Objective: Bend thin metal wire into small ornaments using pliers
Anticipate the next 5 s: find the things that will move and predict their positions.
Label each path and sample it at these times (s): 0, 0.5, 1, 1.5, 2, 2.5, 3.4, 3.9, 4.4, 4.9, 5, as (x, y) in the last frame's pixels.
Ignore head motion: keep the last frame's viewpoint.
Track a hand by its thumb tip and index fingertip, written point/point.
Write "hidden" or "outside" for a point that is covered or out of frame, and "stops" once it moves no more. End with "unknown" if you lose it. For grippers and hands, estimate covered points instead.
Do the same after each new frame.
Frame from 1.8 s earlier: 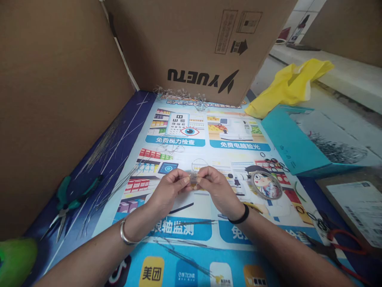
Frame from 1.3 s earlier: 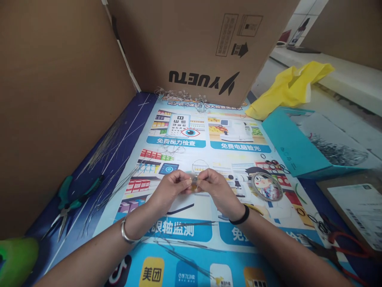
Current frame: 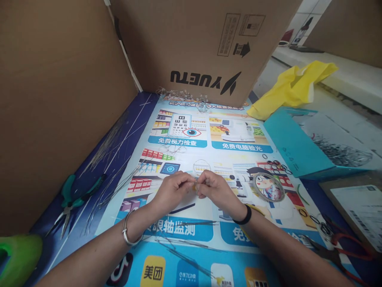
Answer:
thin bent wire piece: (196, 184) (185, 178) (184, 178) (184, 178) (185, 179) (198, 191) (200, 194) (199, 188) (198, 185) stops
left hand: (192, 184)/(197, 185) (181, 176)/(182, 178) (180, 168)/(179, 171) (180, 166)/(180, 170) (184, 170)/(184, 174) (197, 186)/(197, 192) (199, 190)/(199, 195) (193, 190)/(194, 191) (193, 189)/(193, 189) (190, 192)/(189, 196) (190, 193)/(189, 195)
right hand: (197, 186)/(200, 186) (202, 225)/(202, 227) (203, 226)/(202, 234) (209, 225)/(205, 232) (208, 223)/(204, 226) (214, 207)/(214, 215) (209, 211)/(214, 216) (210, 188)/(209, 195) (207, 186)/(204, 191) (203, 189)/(202, 195) (203, 189)/(201, 194)

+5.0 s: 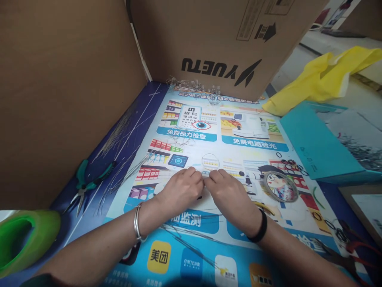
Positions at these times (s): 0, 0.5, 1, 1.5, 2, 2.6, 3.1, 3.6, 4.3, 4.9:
thin bent wire piece: (204, 179) (203, 180) (203, 176) (202, 176) (203, 176) (203, 175) (203, 174) (202, 175) (201, 177) (194, 175)
left hand: (198, 186)/(196, 188) (196, 184)/(196, 185) (192, 179)/(196, 179) (193, 172)/(199, 176) (201, 173)/(199, 176) (203, 173)/(200, 176) (201, 174)/(199, 177) (196, 178)/(199, 180) (195, 177)/(197, 181) (192, 161)/(189, 168)
right hand: (211, 183)/(209, 188) (211, 182)/(206, 184) (213, 178)/(206, 179) (208, 179)/(207, 178) (206, 176)/(209, 177) (205, 175)/(209, 176) (205, 176)/(209, 177) (206, 178)/(205, 180) (206, 180)/(203, 181) (206, 182)/(206, 186)

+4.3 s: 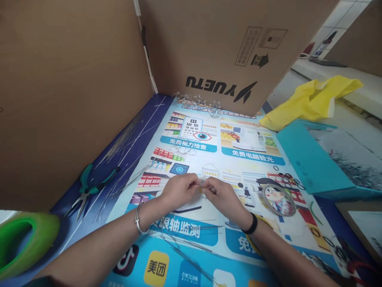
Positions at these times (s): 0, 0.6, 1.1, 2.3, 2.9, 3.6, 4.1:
yellow-handled needle-nose pliers: (260, 218) (260, 218) (260, 218) (246, 210) (244, 216) (218, 189) (217, 187)
thin bent wire piece: (201, 186) (195, 183) (189, 176) (190, 189) (189, 184) (191, 179) (191, 176)
left hand: (196, 185)/(197, 190) (193, 170)/(190, 176) (182, 158)/(178, 165) (182, 185)/(181, 187) (187, 181)/(187, 180) (187, 175)/(186, 173) (183, 171)/(184, 173)
right hand: (206, 189)/(203, 190) (206, 191)/(205, 195) (229, 211)/(232, 212) (251, 223)/(248, 216) (242, 224)/(242, 212) (215, 193)/(213, 185) (217, 193)/(214, 184)

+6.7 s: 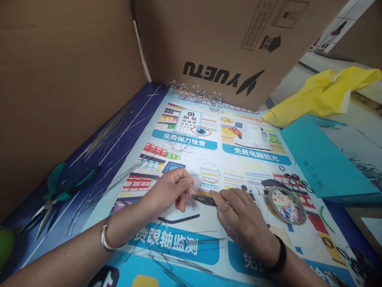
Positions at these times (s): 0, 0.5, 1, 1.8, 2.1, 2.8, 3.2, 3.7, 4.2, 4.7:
yellow-handled needle-nose pliers: (217, 203) (218, 209) (219, 211) (215, 205) (213, 209) (213, 210) (213, 211) stops
thin bent wire piece: (192, 196) (193, 196) (196, 197) (193, 198) (196, 200) (199, 202) (201, 202) stops
left hand: (195, 178)/(190, 186) (196, 181)/(193, 189) (197, 188)/(195, 195) (200, 187)/(193, 197) (205, 191)/(196, 202) (203, 192)/(194, 201) (206, 194)/(194, 204) (209, 197)/(195, 207) (209, 195)/(196, 205) (210, 198)/(195, 206)
right hand: (222, 205)/(210, 195) (217, 210)/(208, 202) (216, 215)/(222, 230) (219, 206)/(211, 197) (219, 209)/(209, 200) (220, 210)/(209, 201) (220, 210)/(208, 202) stops

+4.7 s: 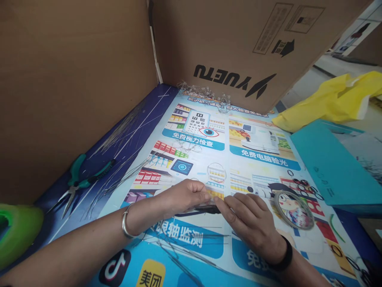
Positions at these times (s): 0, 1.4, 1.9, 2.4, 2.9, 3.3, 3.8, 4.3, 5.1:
yellow-handled needle-nose pliers: (218, 210) (219, 210) (221, 220) (228, 213) (229, 201) (229, 192) (258, 175) (255, 176) (250, 180)
thin bent wire piece: (209, 199) (208, 199) (208, 211) (203, 195) (203, 193) (204, 183) (215, 175) (222, 165) (213, 182)
left hand: (217, 194)/(203, 201) (209, 191)/(204, 197) (210, 208)/(207, 211) (203, 184)/(201, 188) (204, 184)/(203, 188) (198, 178)/(200, 176) (216, 169)/(215, 172) (222, 164)/(221, 165) (214, 165)/(210, 170)
right hand: (227, 208)/(215, 201) (223, 211)/(216, 205) (219, 223)/(212, 219) (223, 218)/(219, 214) (222, 205)/(215, 196) (225, 194)/(220, 190) (254, 176)/(245, 178) (253, 177)/(242, 177) (246, 180)/(239, 177)

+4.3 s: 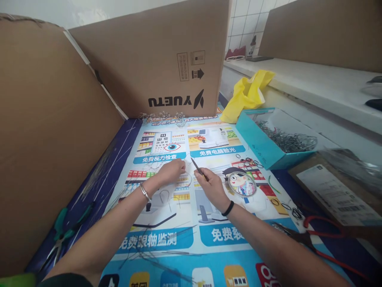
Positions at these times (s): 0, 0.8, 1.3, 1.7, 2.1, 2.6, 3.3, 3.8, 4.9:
yellow-handled needle-nose pliers: (201, 171) (200, 175) (198, 175) (199, 175) (196, 178) (186, 188) (193, 182) (194, 181) (194, 188)
thin bent wire piece: (184, 171) (170, 188) (170, 192) (172, 181) (181, 178) (176, 181) (177, 180) (179, 180) (173, 184)
left hand: (184, 171)/(183, 172) (167, 175)/(168, 180) (172, 177)/(173, 181) (170, 177)/(170, 173) (180, 185)/(176, 188) (174, 185)/(175, 183) (175, 181)/(178, 174) (175, 182)/(179, 183) (169, 179)/(168, 190)
right hand: (197, 173)/(195, 176) (195, 177)/(194, 176) (194, 178)/(193, 177) (194, 178)/(193, 177) (192, 179)/(191, 181) (180, 191)/(180, 192) (188, 186)/(191, 189) (190, 184)/(191, 187) (189, 190)/(189, 191)

